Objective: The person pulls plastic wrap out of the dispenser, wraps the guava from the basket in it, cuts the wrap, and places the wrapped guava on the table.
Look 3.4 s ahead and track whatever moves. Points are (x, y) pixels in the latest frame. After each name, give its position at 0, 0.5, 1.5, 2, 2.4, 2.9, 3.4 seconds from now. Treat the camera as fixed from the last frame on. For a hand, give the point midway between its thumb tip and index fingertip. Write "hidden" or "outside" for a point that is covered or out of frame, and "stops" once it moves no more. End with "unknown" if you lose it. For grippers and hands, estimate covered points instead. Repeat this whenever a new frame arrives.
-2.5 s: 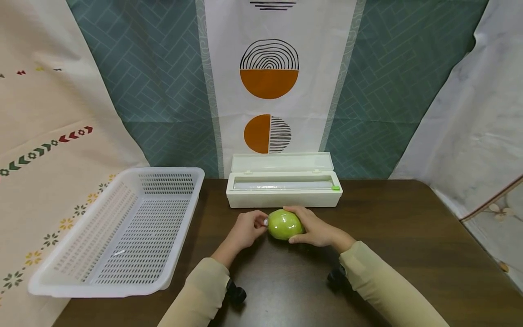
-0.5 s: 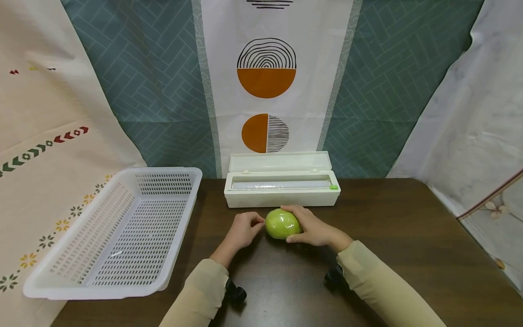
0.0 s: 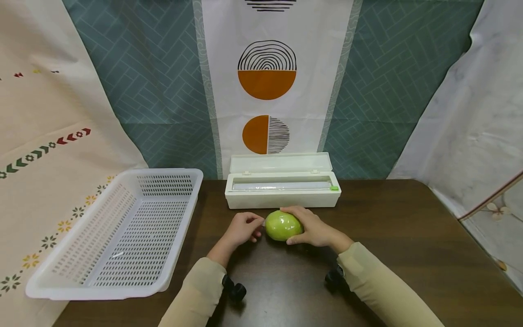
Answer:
green guava in plastic wrap: (283, 226) (282, 226) (283, 227) (283, 226) (286, 225) (289, 224) (294, 222)
left hand: (262, 222) (263, 223) (262, 226) (263, 225) (262, 219) (272, 221) (277, 222)
right hand: (281, 226) (281, 226) (281, 228) (281, 228) (287, 225) (294, 228) (304, 227)

